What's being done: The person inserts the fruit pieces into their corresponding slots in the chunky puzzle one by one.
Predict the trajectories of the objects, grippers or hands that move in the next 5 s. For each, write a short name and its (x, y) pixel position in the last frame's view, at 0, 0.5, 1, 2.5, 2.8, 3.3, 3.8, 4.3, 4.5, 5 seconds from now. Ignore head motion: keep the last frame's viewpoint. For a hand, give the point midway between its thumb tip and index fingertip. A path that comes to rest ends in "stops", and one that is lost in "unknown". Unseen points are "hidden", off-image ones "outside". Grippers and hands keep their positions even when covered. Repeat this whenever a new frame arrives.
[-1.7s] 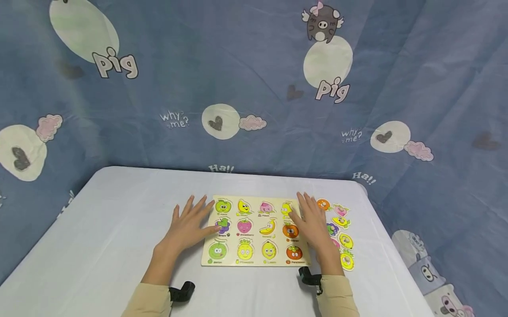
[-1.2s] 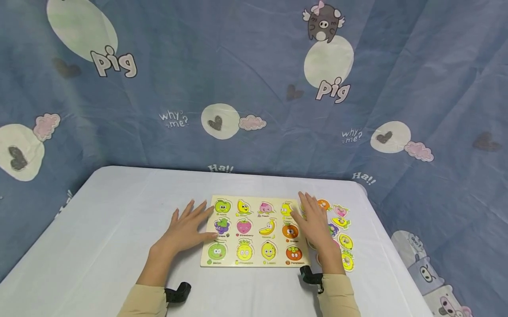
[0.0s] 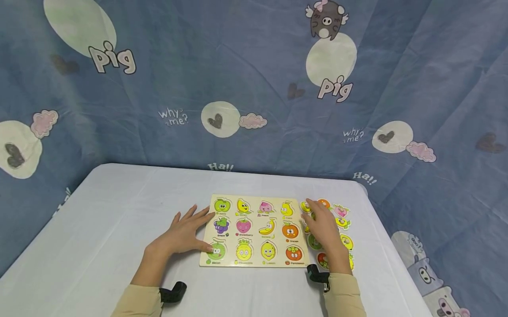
green apple puzzle piece: hidden hidden (316, 215) (316, 214) (315, 214) (312, 213) (304, 212) (295, 209) (292, 209) (283, 208)
right hand: (296, 206) (302, 207) (307, 210) (309, 214) (307, 214) (305, 213) (297, 212) (289, 208) (285, 208) (276, 208)

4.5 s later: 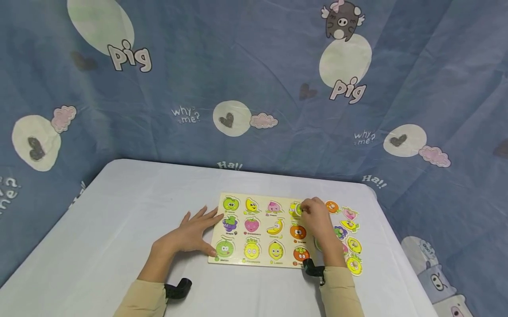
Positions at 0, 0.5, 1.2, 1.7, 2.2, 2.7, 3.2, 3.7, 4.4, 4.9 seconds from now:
green apple puzzle piece: (300, 210) (291, 208) (278, 206) (270, 207) (260, 207) (255, 204) (249, 205) (242, 204) (234, 204) (230, 204)
right hand: (294, 209) (284, 208) (271, 206) (263, 206) (253, 207) (249, 203) (242, 204) (236, 204) (229, 203) (224, 203)

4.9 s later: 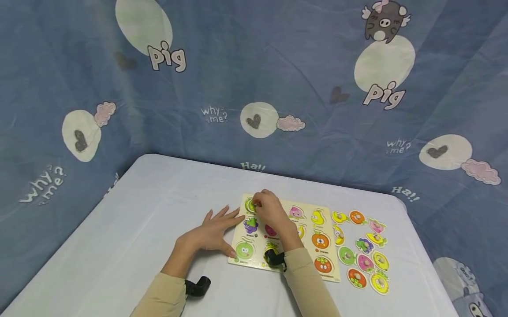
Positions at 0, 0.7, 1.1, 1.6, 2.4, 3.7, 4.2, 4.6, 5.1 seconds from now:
right hand: (246, 204) (244, 204) (244, 204) (245, 204) (246, 204) (267, 199) (275, 198) (284, 200) (291, 200)

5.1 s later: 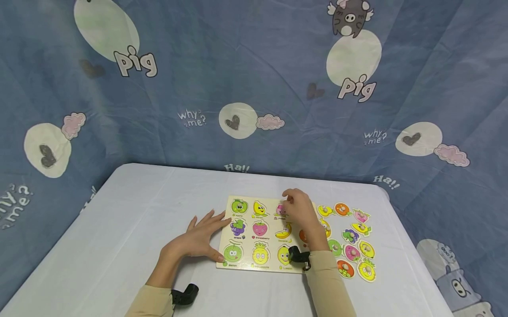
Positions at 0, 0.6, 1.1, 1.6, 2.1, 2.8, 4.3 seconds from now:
yellow pear puzzle piece: (325, 210) (325, 210) hidden hidden hidden (323, 210) (315, 208)
right hand: (276, 198) (286, 197) (296, 197) (306, 198) (313, 201) (316, 208) (308, 206)

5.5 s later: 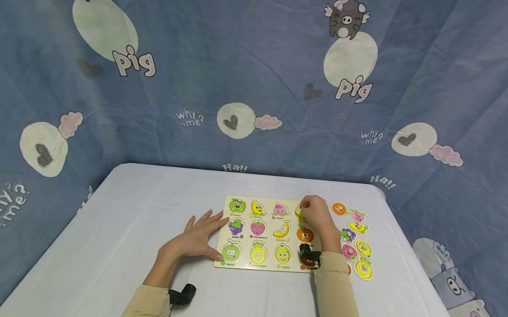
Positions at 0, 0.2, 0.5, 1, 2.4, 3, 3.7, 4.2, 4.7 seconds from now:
right hand: (293, 208) (293, 208) (292, 210) (293, 211) (301, 204) (311, 200) (325, 202) (328, 206) (330, 207)

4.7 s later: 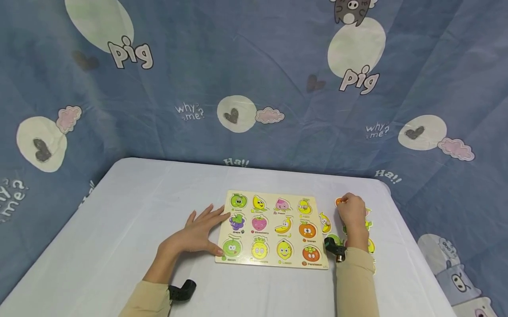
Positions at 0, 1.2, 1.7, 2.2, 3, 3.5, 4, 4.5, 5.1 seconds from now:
orange fruit puzzle piece: (341, 203) (339, 200) (334, 200) (329, 200) (318, 206) (312, 208) (311, 210) (310, 216) (308, 222)
right hand: (333, 203) (331, 200) (325, 200) (320, 200) (310, 205) (303, 208) (302, 210) (302, 217) (301, 220)

